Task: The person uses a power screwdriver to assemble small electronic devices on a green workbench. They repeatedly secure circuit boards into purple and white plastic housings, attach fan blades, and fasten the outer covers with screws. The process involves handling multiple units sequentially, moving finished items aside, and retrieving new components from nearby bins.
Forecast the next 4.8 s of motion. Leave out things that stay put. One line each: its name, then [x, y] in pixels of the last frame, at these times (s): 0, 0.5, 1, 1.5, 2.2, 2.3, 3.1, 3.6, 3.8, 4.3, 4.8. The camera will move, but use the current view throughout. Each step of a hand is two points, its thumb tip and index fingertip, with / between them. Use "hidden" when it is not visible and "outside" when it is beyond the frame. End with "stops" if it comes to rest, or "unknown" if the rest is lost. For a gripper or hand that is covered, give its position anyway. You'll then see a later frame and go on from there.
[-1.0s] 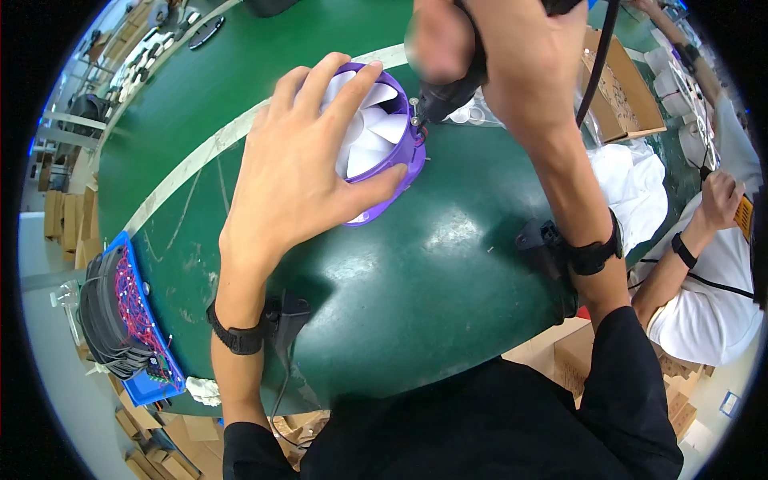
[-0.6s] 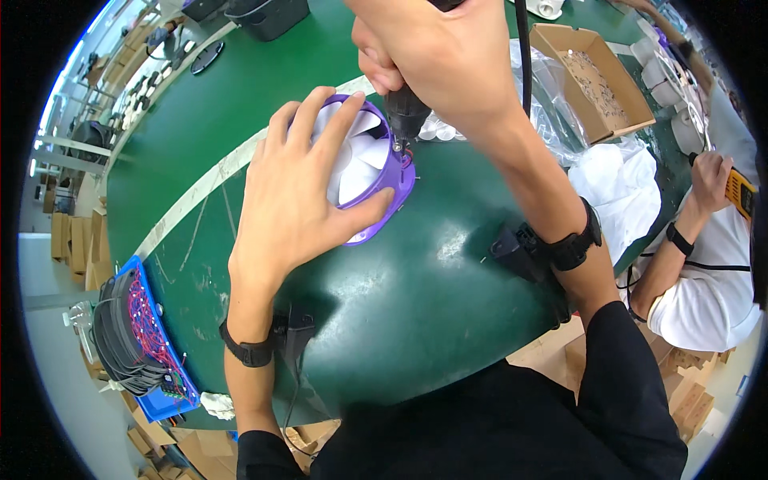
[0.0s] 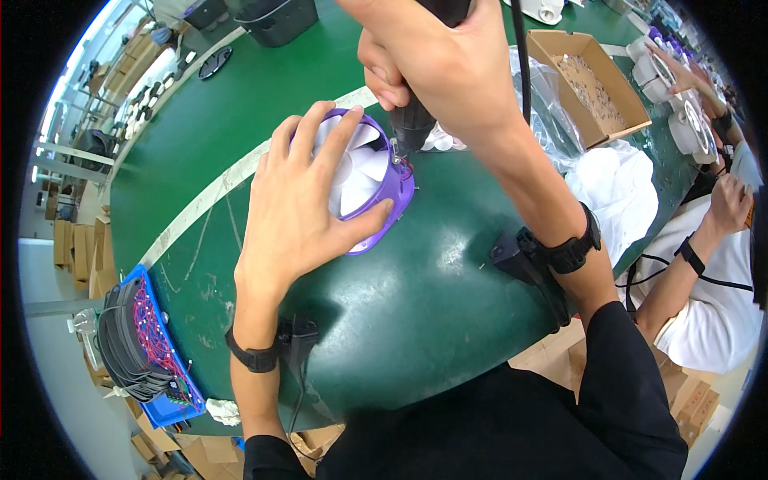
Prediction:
purple housing with white fan blades: [356, 179] [319, 183] [341, 184] [339, 185] [329, 187] [328, 184] [323, 188] [323, 187] [322, 187] [319, 185] hidden
black power screwdriver: [420, 86] [423, 93] [383, 124] [374, 135] [395, 109] [403, 105] [380, 137] [388, 134] [386, 140] [391, 122] [407, 104]
left hand: [369, 203]/[356, 117] [336, 202]/[290, 116] [343, 205]/[334, 120] [345, 206]/[337, 124] [351, 196]/[310, 125] [351, 190]/[301, 127] [333, 207]/[316, 132] [334, 205]/[315, 134] [335, 205]/[313, 148] [337, 199]/[311, 119] unknown
right hand: outside/[336, 16] outside/[373, 22] outside/[319, 1] outside/[298, 39] outside/[329, 30] outside/[336, 29] outside/[307, 76] outside/[334, 33] outside/[328, 48] outside/[336, 9] outside

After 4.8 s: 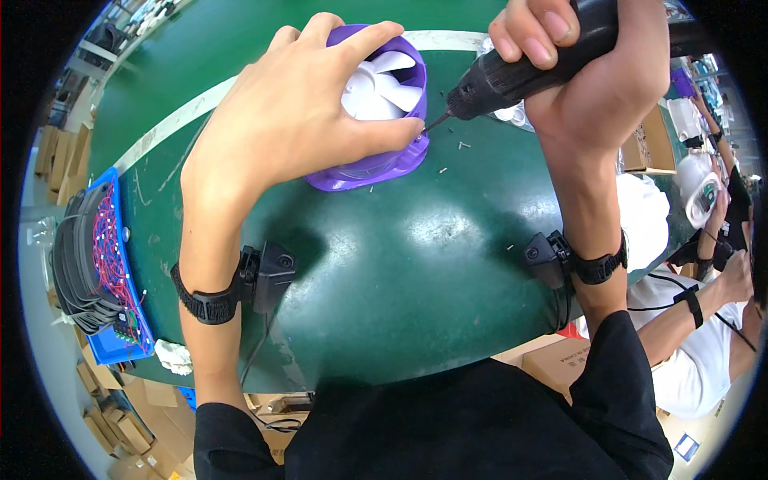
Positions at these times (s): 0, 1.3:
black power screwdriver: [550, 54] [481, 57]

